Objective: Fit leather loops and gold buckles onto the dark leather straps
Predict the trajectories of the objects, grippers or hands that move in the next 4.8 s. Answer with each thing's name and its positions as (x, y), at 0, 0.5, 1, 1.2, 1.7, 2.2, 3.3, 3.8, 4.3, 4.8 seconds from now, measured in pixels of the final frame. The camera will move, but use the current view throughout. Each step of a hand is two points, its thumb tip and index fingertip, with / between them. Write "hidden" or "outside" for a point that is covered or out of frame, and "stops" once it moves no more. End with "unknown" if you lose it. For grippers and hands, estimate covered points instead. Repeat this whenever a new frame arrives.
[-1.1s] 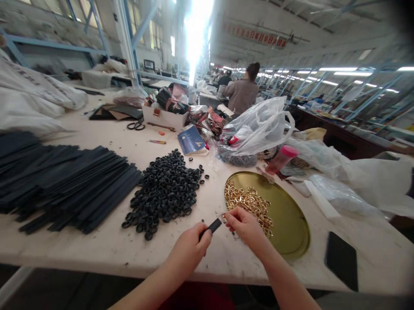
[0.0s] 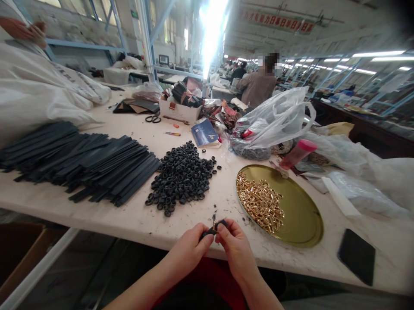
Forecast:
dark leather strap: (211, 231) (211, 224) (209, 231) (198, 221) (189, 212) (198, 230) (205, 241) (201, 236) (209, 251) (211, 257)
dark leather loop: hidden hidden hidden hidden hidden hidden hidden (202, 234) (209, 250) (212, 261)
gold buckle: (214, 228) (206, 224) (204, 228) hidden hidden hidden (210, 233) (211, 230) hidden hidden
dark leather loop: hidden hidden hidden hidden (201, 202) (205, 224) (208, 240) (205, 234) (212, 249) (215, 261)
left hand: (211, 235)/(212, 242) (210, 226)/(208, 235) (210, 234)/(203, 234) (200, 224)/(200, 226) (190, 213)/(189, 219) (203, 232)/(204, 240) (205, 240)/(203, 240) (206, 237)/(205, 236) (210, 252)/(208, 251) (211, 262)/(214, 261)
right hand: (218, 226)/(218, 226) (213, 223)/(210, 228) (210, 232)/(209, 237) (210, 205)/(206, 207) (204, 205)/(202, 204) (205, 225)/(207, 222) (210, 232)/(210, 240) (208, 229)/(211, 230) (213, 246)/(213, 250) (217, 252)/(214, 255)

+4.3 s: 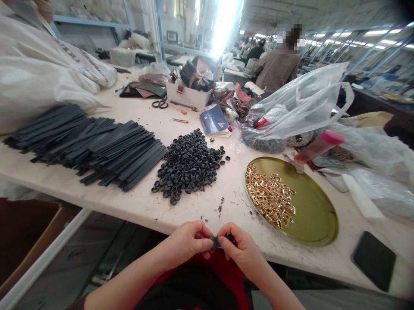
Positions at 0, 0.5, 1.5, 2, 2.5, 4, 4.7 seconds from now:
dark leather strap: (213, 242) (216, 249) (215, 218) (214, 208) stops
dark leather strap: hidden hidden hidden (205, 211) (178, 212) (188, 230) (200, 230)
dark leather loop: (214, 243) (215, 246) hidden hidden (230, 208) stops
dark leather loop: (217, 242) (218, 247) hidden hidden (235, 208) stops
dark leather loop: hidden hidden hidden hidden hidden (227, 186) (218, 213)
left hand: (215, 244)/(213, 242) (216, 255)/(219, 253) (143, 171)/(141, 171) (182, 214)/(183, 215) (189, 193)/(193, 195) (202, 216)/(205, 223) (204, 230)/(205, 242)

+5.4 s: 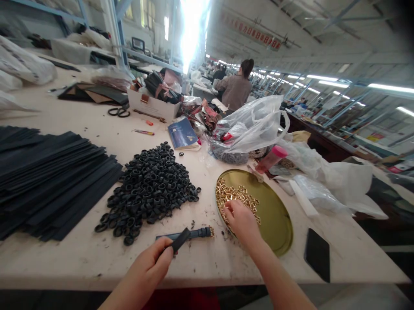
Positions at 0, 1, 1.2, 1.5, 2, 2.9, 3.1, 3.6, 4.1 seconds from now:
dark leather strap: (175, 245) (163, 271) (163, 268) (158, 298) (168, 270) (164, 246) (161, 249) (157, 272) (151, 265)
gold buckle: (226, 205) (183, 285) (188, 268) (164, 289) (163, 285) hidden hidden hidden hidden
dark leather loop: hidden hidden hidden hidden hidden (198, 191) (197, 195) (175, 255) (165, 256)
left hand: (175, 248)/(175, 260) (180, 281)/(175, 284) (163, 283)/(167, 293) (163, 309)/outside (167, 282)/(164, 291) (167, 248)/(165, 255) (165, 252)/(164, 260) (165, 269)/(163, 282) (154, 267)/(158, 279)
right hand: (224, 210)/(223, 211) (177, 302)/(178, 272) (191, 272)/(192, 257) (169, 294)/(172, 283) (174, 261)/(170, 277) (200, 190)/(195, 190) (200, 196)/(197, 197) (176, 259)/(178, 262) (171, 251)/(166, 249)

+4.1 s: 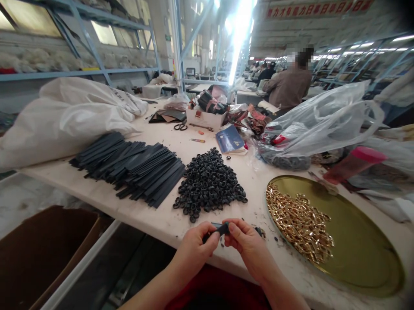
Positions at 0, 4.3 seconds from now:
dark leather strap: (215, 232) (240, 284)
left hand: (217, 233)/(219, 244) (245, 304)/outside
right hand: (230, 225)/(224, 225) (242, 287)/(232, 268)

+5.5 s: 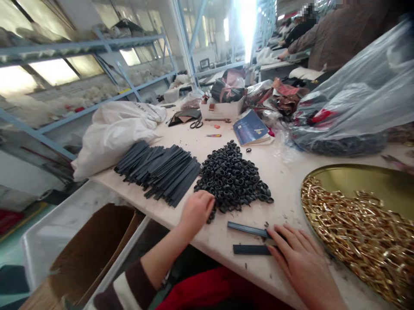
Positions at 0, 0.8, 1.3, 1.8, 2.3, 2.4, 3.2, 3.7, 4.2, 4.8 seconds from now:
dark leather strap: hidden (222, 275) (201, 293) (205, 253) (207, 270) (205, 278) (209, 294) (248, 248) (256, 236) (253, 239)
dark leather loop: hidden hidden hidden (266, 200) (260, 197) (256, 200) (243, 266) (255, 246) hidden hidden
left hand: (212, 201)/(213, 202) (198, 280)/(195, 281) (210, 249)/(207, 248) (212, 222)/(210, 224) (220, 234)/(216, 234) (221, 241)/(217, 240) (239, 271)/(233, 279) (246, 248)/(243, 257) (249, 235)/(251, 233) (253, 246)/(253, 254)
right hand: (269, 248)/(266, 231) (255, 255)/(256, 256) (216, 297)/(224, 306) (266, 205)/(266, 197) (261, 197)/(260, 197) (258, 202)/(260, 203) (243, 259)/(239, 258) (260, 243)/(250, 239) (275, 229)/(271, 232) (315, 208)/(322, 215)

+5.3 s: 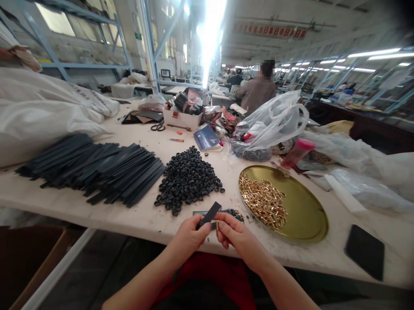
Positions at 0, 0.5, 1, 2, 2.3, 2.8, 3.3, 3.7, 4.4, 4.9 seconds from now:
dark leather strap: (207, 218) (204, 217) (202, 227) (205, 242) (204, 220) (202, 206) (206, 230) (206, 238) (202, 230) (206, 221)
gold buckle: (215, 224) (212, 222) (213, 218) (204, 240) hidden hidden hidden (208, 245) (218, 223) (218, 215)
dark leather loop: hidden hidden hidden hidden (220, 187) (219, 195) (214, 226) (209, 238) (211, 228) (210, 219)
left hand: (213, 223)/(212, 230) (207, 225)/(210, 227) (204, 227)/(206, 235) (212, 246)/(202, 251) (207, 222)/(207, 224) (205, 206)/(205, 213) (212, 231)/(212, 243) (205, 242)/(209, 234) (209, 231)/(210, 231) (208, 220)/(209, 223)
right hand: (216, 222)/(211, 222) (211, 231)/(207, 216) (214, 218)/(213, 215) (207, 241)/(211, 244) (221, 191)/(219, 195) (217, 199)/(220, 201) (215, 225)/(213, 225) (216, 234)/(210, 234) (212, 222)/(217, 229) (213, 217)/(212, 220)

